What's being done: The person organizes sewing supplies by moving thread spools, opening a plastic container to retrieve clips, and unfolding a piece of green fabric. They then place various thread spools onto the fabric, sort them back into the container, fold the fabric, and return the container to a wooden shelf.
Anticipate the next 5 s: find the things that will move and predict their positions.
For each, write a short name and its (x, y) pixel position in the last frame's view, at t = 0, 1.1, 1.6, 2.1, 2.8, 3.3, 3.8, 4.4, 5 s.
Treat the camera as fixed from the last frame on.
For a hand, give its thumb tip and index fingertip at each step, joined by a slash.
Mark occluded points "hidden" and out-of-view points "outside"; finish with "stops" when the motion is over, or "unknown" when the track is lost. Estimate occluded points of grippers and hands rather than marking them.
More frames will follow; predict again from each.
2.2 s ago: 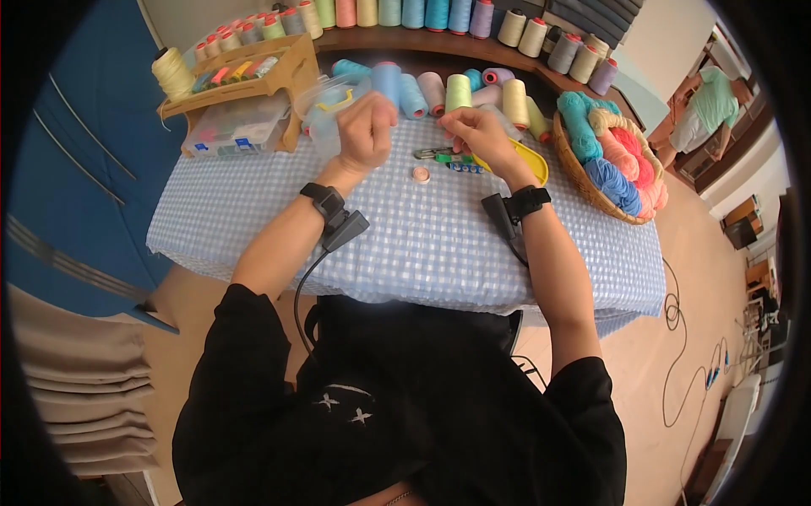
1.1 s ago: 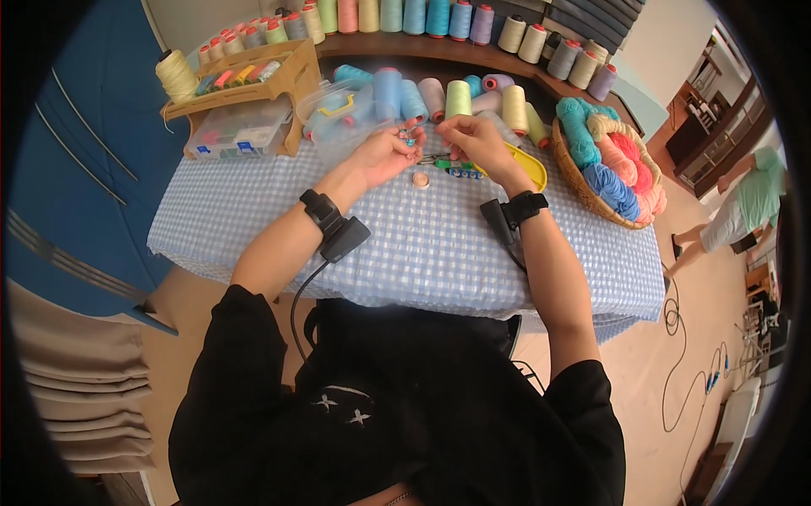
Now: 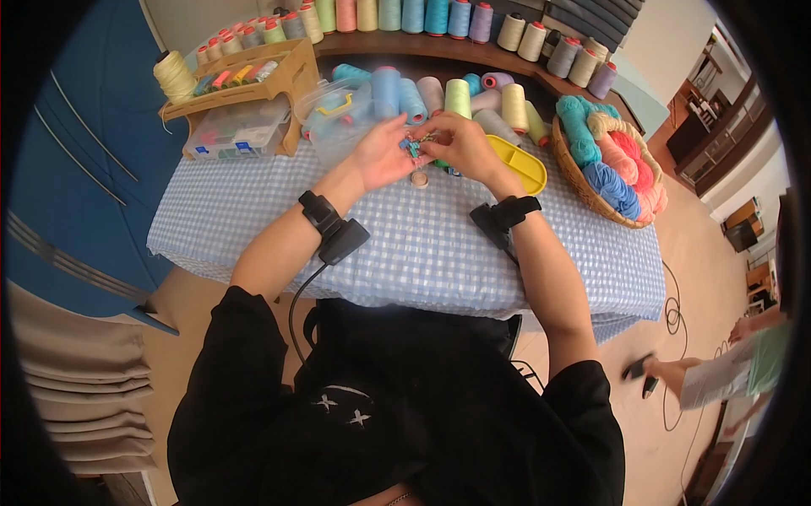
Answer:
bunch of small colorful clips: (412, 145) (390, 142) (407, 140) (402, 140) (399, 137) (404, 143) (391, 149) (393, 145) (391, 136)
left hand: (402, 113)/(429, 126) (400, 111)/(392, 126) (405, 116)/(420, 122) (404, 114)/(418, 122) (407, 122)/(420, 122) (408, 121)/(424, 124) (413, 132)/(425, 133) (407, 158)/(419, 151) (407, 144)/(420, 138)
right hand: (423, 148)/(417, 132) (431, 221)/(421, 203) (431, 133)/(432, 126) (451, 117)/(448, 107) (453, 160)/(442, 152) (441, 135)/(421, 124) (450, 126)/(437, 124) (450, 132)/(437, 132) (440, 143)/(430, 142)

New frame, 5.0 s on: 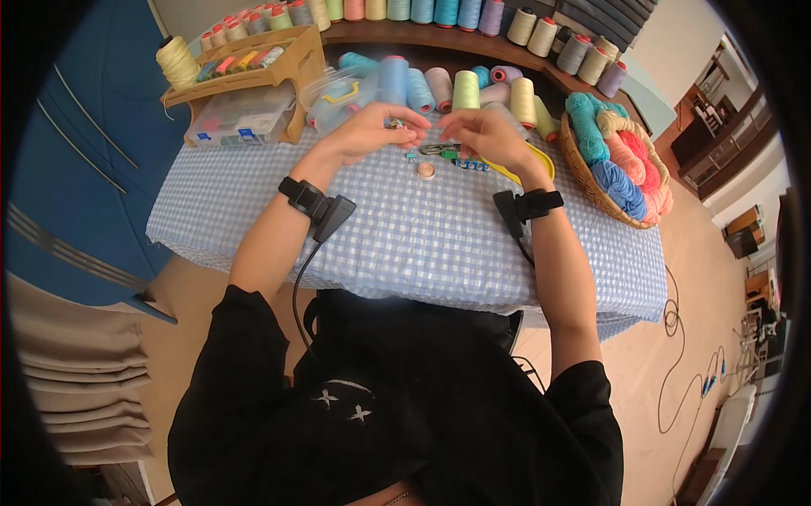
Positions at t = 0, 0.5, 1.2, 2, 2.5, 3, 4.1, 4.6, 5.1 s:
bunch of small colorful clips: (399, 125) (397, 128) (394, 125) (394, 144) (400, 136) (405, 141) (402, 141) (410, 129) (400, 137)
small round peach-colored spool: (426, 170) (427, 170) (453, 171) stops
left hand: (415, 135)/(428, 128) (416, 142)/(427, 136) (418, 138)/(430, 131) (419, 124)/(422, 139) (423, 132)/(432, 130) (421, 134)/(430, 138) (414, 121)/(430, 129) (418, 129)/(438, 121) (415, 112)/(426, 133)
right hand: (449, 135)/(438, 133) (434, 182)/(425, 169) (464, 132)/(459, 130) (461, 135)/(458, 134) stops

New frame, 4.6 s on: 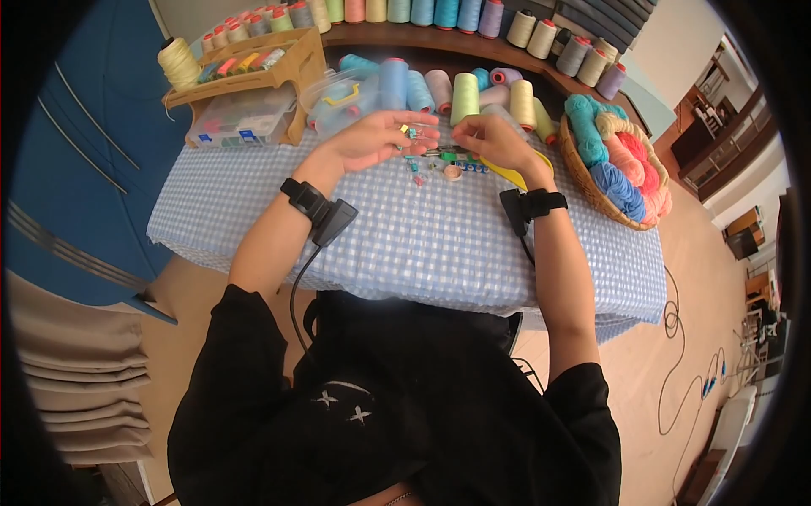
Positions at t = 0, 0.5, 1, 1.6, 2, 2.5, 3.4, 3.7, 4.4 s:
bunch of small colorful clips: (409, 132) (399, 139) (398, 149) (400, 145) (401, 143) (396, 135) (406, 159) (412, 165) (412, 165)
left hand: (417, 131)/(437, 123) (414, 114)/(426, 135) (419, 126)/(427, 144) (417, 116)/(417, 138) (414, 128)/(424, 129) (414, 118)/(422, 122) (405, 109)/(411, 110) (408, 114)/(418, 116) (418, 181)/(443, 145)
right hand: (459, 141)/(457, 140) (458, 141)/(457, 140) (459, 140)/(458, 140) (452, 159)/(448, 153) (449, 173)/(446, 164) (441, 145)/(440, 141) (448, 145)/(446, 143) stops

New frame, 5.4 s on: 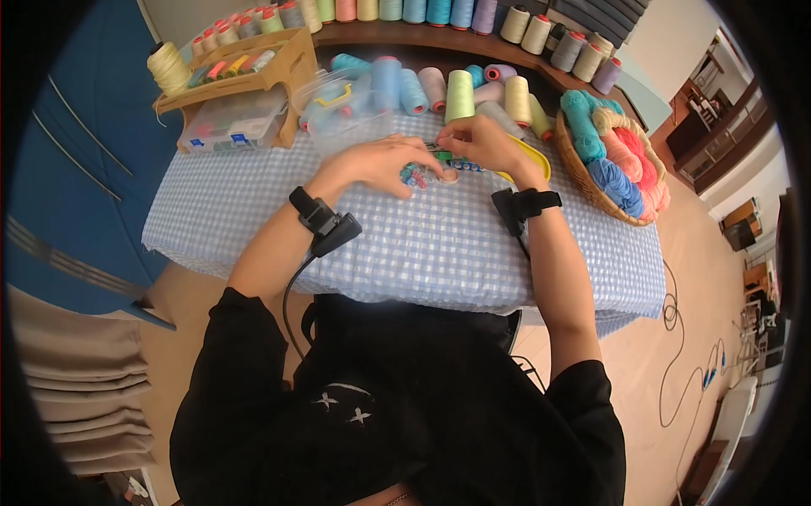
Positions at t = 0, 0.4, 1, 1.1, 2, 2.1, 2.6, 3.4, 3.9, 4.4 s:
bunch of small colorful clips: (413, 175) (407, 177) (404, 163) (403, 161) (405, 175) (403, 170) (392, 158) (403, 146) stops
left hand: (401, 196)/(439, 174) (396, 195)/(420, 189) (400, 172)/(413, 165) (398, 171)/(411, 163) (396, 193)/(408, 186) (396, 187)/(405, 182) (396, 173)/(402, 165) (418, 133)/(421, 128) (415, 125)/(424, 131) (417, 125)/(432, 131)
right hand: (444, 144)/(443, 142) (443, 147)/(444, 145) (444, 147)/(443, 146) (444, 148)/(442, 146) (443, 146)/(444, 145) (444, 146)/(445, 146) (438, 156)/(437, 148) (426, 180)/(427, 175) (428, 136)/(423, 124) (438, 127)/(430, 115)

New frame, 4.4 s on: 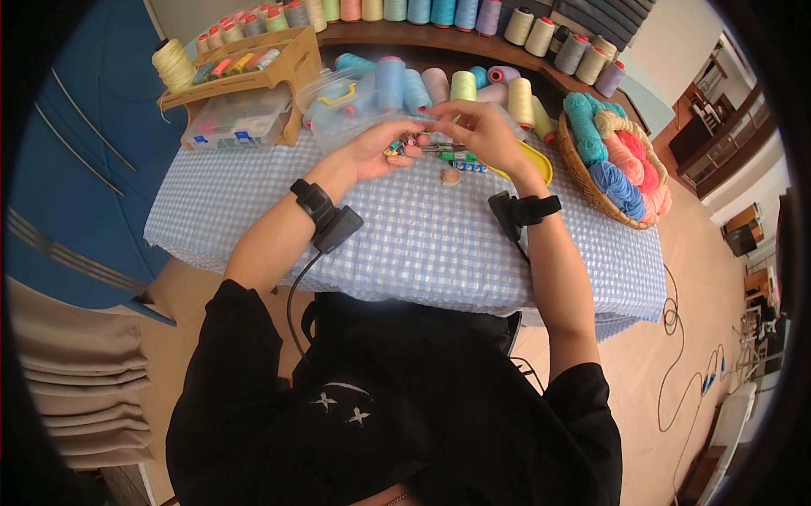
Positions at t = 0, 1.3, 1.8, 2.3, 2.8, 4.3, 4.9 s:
bunch of small colorful clips: (400, 147) hidden (310, 82) (312, 90) hidden hidden hidden
left hand: (420, 125)/(435, 131) (390, 97)/(397, 101) (339, 83)/(330, 89) (314, 65)/(327, 75) (336, 74)/(341, 77) (332, 72)/(340, 74) (323, 63)/(337, 74)
right hand: (440, 127)/(433, 116) (482, 126)/(478, 129) (485, 126)/(482, 129) (484, 126)/(480, 129) (483, 129)/(479, 132) stops

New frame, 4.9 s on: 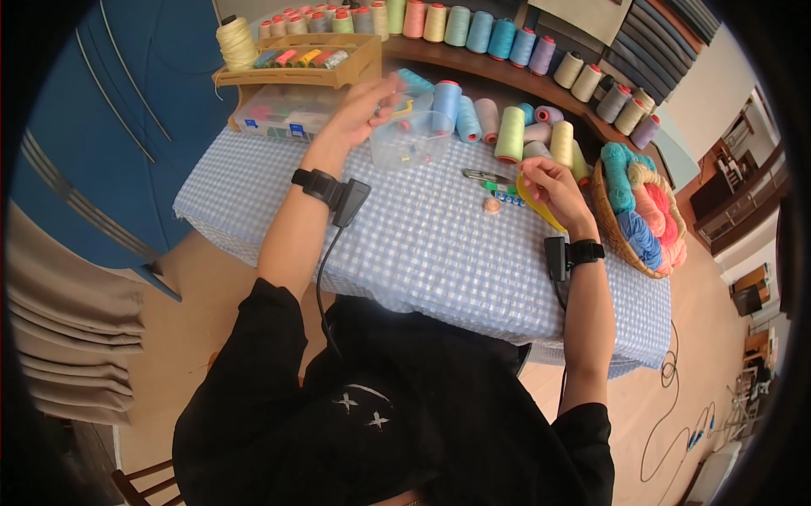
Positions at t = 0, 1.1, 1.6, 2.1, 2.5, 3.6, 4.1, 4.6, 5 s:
bunch of small colorful clips: hidden (380, 109) (383, 108) (386, 106) (372, 99) (374, 105) (371, 106) (385, 98) (377, 90)
left hand: (392, 76)/(402, 89) (399, 80)/(411, 81) (397, 76)/(411, 91) (395, 84)/(408, 78) (378, 79)/(391, 77) (390, 89)/(406, 77) (390, 88)/(406, 75) (385, 71)/(406, 79) (373, 66)/(386, 86)

